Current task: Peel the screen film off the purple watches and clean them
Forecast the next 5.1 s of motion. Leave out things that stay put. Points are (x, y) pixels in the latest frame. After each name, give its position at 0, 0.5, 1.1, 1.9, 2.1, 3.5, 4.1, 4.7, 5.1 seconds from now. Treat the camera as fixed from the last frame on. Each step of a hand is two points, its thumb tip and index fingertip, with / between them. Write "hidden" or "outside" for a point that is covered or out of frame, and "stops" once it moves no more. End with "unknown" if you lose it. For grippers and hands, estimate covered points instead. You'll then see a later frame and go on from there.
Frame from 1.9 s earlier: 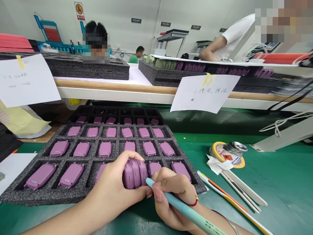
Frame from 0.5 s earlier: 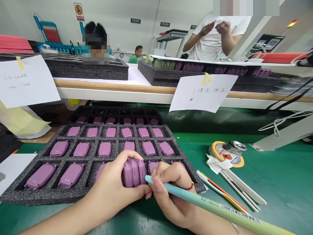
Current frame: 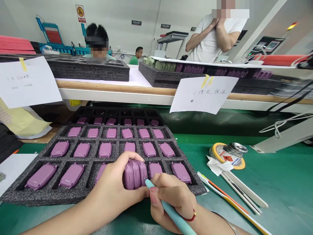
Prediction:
blue-to-yellow pen-shaped tool: (182, 225) (179, 225) (242, 170) (216, 172) stops
orange plastic pry stick: (224, 193) (224, 193) (224, 193) (224, 193) (222, 185) (191, 213) (193, 205) (194, 212) (191, 206)
right hand: (150, 190)/(154, 199) (148, 191)/(153, 199) (227, 153)/(216, 146) (226, 180)/(233, 186) (221, 182)/(229, 188) (164, 194)/(163, 201) (167, 192)/(165, 201) (166, 193)/(163, 202) (167, 195)/(162, 201)

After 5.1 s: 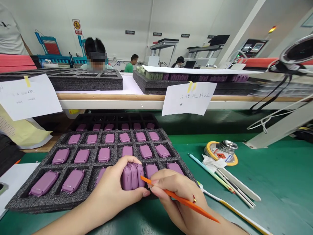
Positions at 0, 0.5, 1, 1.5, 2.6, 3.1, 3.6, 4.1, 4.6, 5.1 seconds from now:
stack of purple watch cases: (133, 176) (131, 175) (129, 174) (126, 173) (132, 177) (132, 176) (133, 177) stops
orange plastic pry stick: (179, 198) (218, 154) (209, 182) stops
white cleaning wipe: (213, 163) (211, 160) (210, 158) (228, 142) (144, 171) (142, 166) (143, 175) (166, 146) (147, 165) (147, 155)
left hand: (146, 189)/(140, 167) (145, 185)/(137, 165) (148, 182)/(134, 159) (137, 178)/(130, 157) (144, 189)/(141, 165) (145, 187)/(142, 165) (146, 189)/(142, 167) (146, 190)/(141, 168) (146, 187)/(141, 165) (146, 191)/(141, 167)
right hand: (157, 190)/(155, 196) (205, 153)/(215, 164) (205, 161)/(206, 158) (229, 139)/(232, 137) (147, 175)/(139, 179) (146, 172)/(142, 178) (146, 176)/(144, 186) (168, 145)/(164, 143) (147, 167)/(145, 171) (148, 153)/(146, 158)

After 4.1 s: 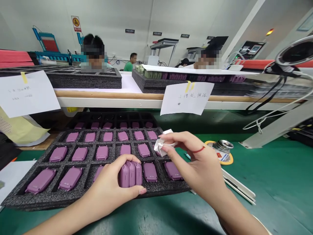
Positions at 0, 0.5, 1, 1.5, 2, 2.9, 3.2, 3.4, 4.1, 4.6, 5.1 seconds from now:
white cleaning wipe: (162, 144) (143, 164) (145, 153) (155, 150) (142, 179) (140, 174) (150, 170) (165, 153) (199, 156) (192, 150) (192, 150)
left hand: (143, 187)/(138, 166) (143, 184)/(139, 163) (143, 188)/(139, 165) (144, 189)/(139, 166) (142, 186)/(140, 166) (142, 184)/(139, 164) (142, 185)/(137, 164) (142, 188)/(137, 165) (141, 190)/(139, 166) (142, 186)/(141, 159) (144, 188)/(139, 163)
right hand: (165, 143)/(161, 141) (144, 165)/(142, 169) (145, 151)/(143, 156) (155, 149)/(154, 152) (143, 176)/(141, 186) (139, 173)/(141, 179) (151, 169)/(152, 175) (168, 149)/(167, 154) (197, 145)/(204, 157) (132, 170)/(124, 159) (139, 159)/(131, 163)

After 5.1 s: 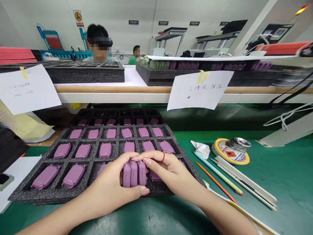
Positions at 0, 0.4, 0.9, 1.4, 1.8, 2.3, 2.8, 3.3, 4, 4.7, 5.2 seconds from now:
orange plastic pry stick: (215, 181) (215, 181) (215, 181) (215, 181) (215, 181) (217, 155) (189, 186) (185, 208) (183, 200) (230, 184) (209, 173)
left hand: (149, 189)/(144, 161) (148, 188)/(143, 161) (148, 189)/(143, 160) (146, 186)/(142, 159) (147, 178)/(137, 156) (147, 183)/(141, 159) (147, 188)/(144, 163) (147, 188)/(144, 162) (146, 185)/(144, 162) (146, 188)/(144, 163) (145, 184)/(141, 161)
right hand: (144, 158)/(134, 162) (144, 159)/(134, 161) (142, 164)/(133, 162) (148, 156)/(138, 152) (214, 161)/(216, 169) (210, 159)/(204, 162) (154, 178)/(153, 180) (153, 184)/(153, 195) (152, 182)/(153, 193) (175, 165)/(173, 174) (210, 169)/(212, 172)

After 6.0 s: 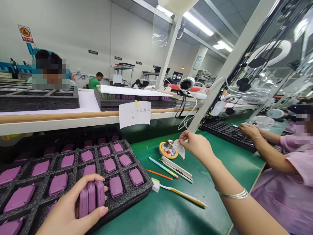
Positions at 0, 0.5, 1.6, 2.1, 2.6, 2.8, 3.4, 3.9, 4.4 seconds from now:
white cleaning wipe: (179, 148) (172, 141) (92, 211) (103, 207) (95, 196) (99, 199) (101, 206) (103, 208) (117, 171)
left hand: (104, 199)/(100, 180) (104, 198)/(100, 180) (104, 209)/(103, 184) (104, 208)/(104, 186) (107, 205)/(104, 184) (107, 204)/(104, 185) (105, 203)/(103, 185) (105, 202)/(102, 185) (107, 206)/(103, 184)
right hand: (175, 139)/(178, 139) (169, 141)/(171, 140) (106, 192)/(104, 198) (111, 189)/(110, 198) (109, 193)/(108, 198) (106, 192)/(106, 198) (107, 193)/(108, 197) (109, 194)/(110, 198) (115, 159)/(125, 162)

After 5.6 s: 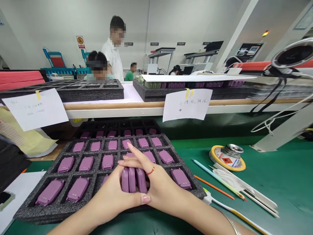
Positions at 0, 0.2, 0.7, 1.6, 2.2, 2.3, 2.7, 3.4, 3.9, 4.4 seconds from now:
stack of purple watch cases: (134, 181) (132, 179) (140, 185) (141, 186) (142, 186) (141, 186) (140, 185) (140, 184) (140, 184) (137, 186)
left hand: (152, 192)/(142, 163) (149, 179)/(142, 161) (156, 208)/(145, 174) (159, 208)/(147, 172) (156, 209)/(146, 176) (157, 213)/(146, 179) (157, 203)/(145, 176) (153, 199)/(144, 176) (153, 200)/(144, 176) (153, 199)/(149, 173)
right hand: (130, 194)/(128, 145) (129, 190)/(131, 146) (131, 202)/(138, 145) (132, 205)/(130, 167) (131, 209)/(128, 162) (131, 211)/(129, 156) (131, 204)/(132, 147) (131, 200)/(131, 147) (132, 199)/(132, 148) (150, 184)/(134, 145)

